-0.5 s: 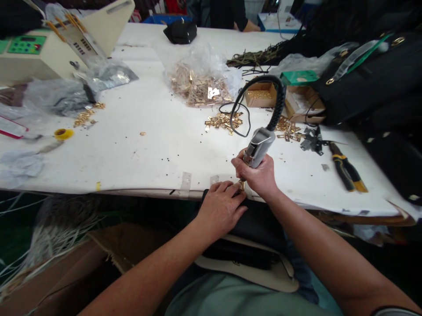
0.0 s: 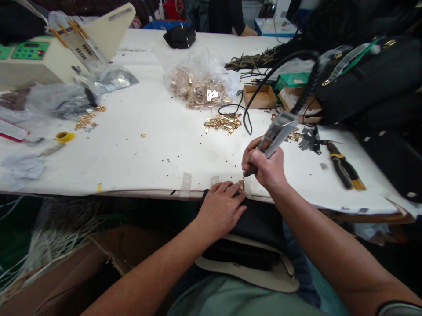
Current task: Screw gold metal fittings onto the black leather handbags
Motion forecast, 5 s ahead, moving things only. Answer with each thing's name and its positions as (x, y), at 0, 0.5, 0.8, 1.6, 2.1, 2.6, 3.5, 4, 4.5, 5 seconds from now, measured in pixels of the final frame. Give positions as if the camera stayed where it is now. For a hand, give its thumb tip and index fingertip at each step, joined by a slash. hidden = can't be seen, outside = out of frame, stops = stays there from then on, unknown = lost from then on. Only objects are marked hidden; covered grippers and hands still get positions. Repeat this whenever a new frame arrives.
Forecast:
grey electric screwdriver: (272, 141) (346, 119) (329, 122) (324, 119) (324, 128) (288, 156) (284, 155) stops
black leather handbag: (247, 241) (244, 231) (246, 227) (246, 227) (246, 235) (247, 243) stops
left hand: (246, 207)/(247, 196) (237, 198)/(246, 194) (236, 197)/(245, 189) (237, 198)/(245, 191) (241, 199)/(246, 192) stops
right hand: (251, 151)/(250, 153) (329, 111)/(322, 124) (314, 115)/(310, 125) (310, 111)/(308, 121) (314, 119)/(303, 133) (280, 148)/(271, 159) (276, 148)/(267, 159) stops

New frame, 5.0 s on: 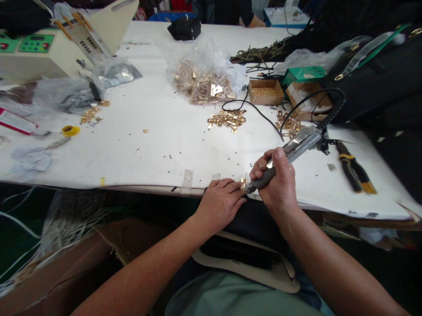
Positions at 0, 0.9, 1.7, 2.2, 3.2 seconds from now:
grey electric screwdriver: (288, 154) (295, 152) (278, 155) (252, 159) (262, 148)
left hand: (245, 200)/(246, 193) (243, 201)/(247, 191) (245, 207)/(247, 194) (244, 207)/(247, 195) (241, 203)/(236, 189)
right hand: (278, 148)/(270, 160) (281, 146)/(275, 156) (252, 160)/(253, 164) (228, 174)/(235, 175) (266, 158)/(267, 149)

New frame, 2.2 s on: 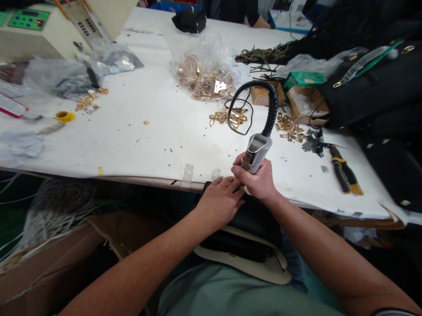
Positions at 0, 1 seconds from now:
grey electric screwdriver: (255, 155) (262, 147)
left hand: (243, 202)/(246, 190) (240, 198)/(235, 185)
right hand: (231, 169)/(237, 170) (265, 156)/(266, 148)

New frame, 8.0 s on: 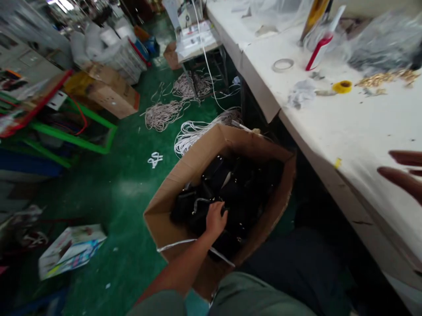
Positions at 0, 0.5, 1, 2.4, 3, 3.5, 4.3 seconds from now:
pair of black leather handbags: (194, 209) (194, 209) (198, 207) (421, 93) outside stops
left hand: (226, 210)/(225, 202) (203, 213)/(206, 198) (199, 200)/(198, 193) outside outside (234, 250)/(227, 233) (240, 228)/(240, 221)

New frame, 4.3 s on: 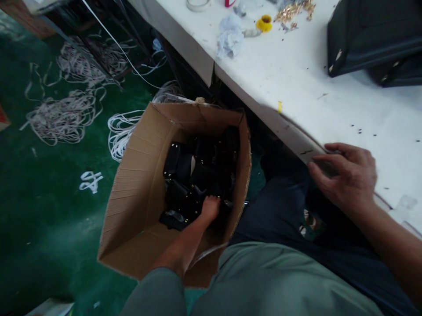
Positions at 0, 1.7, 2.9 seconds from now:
black leather handbag: (216, 215) hidden outside
right hand: (312, 163)/(317, 159) (328, 170)/(325, 163) unknown

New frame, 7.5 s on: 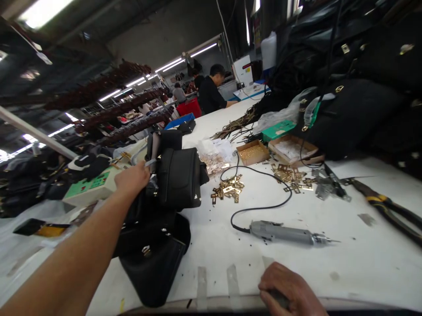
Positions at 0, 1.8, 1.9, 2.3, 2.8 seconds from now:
bunch of black leather handbags: (173, 174) (102, 242) stops
right hand: (264, 291)/(264, 298) outside outside outside (262, 304)/(265, 298)

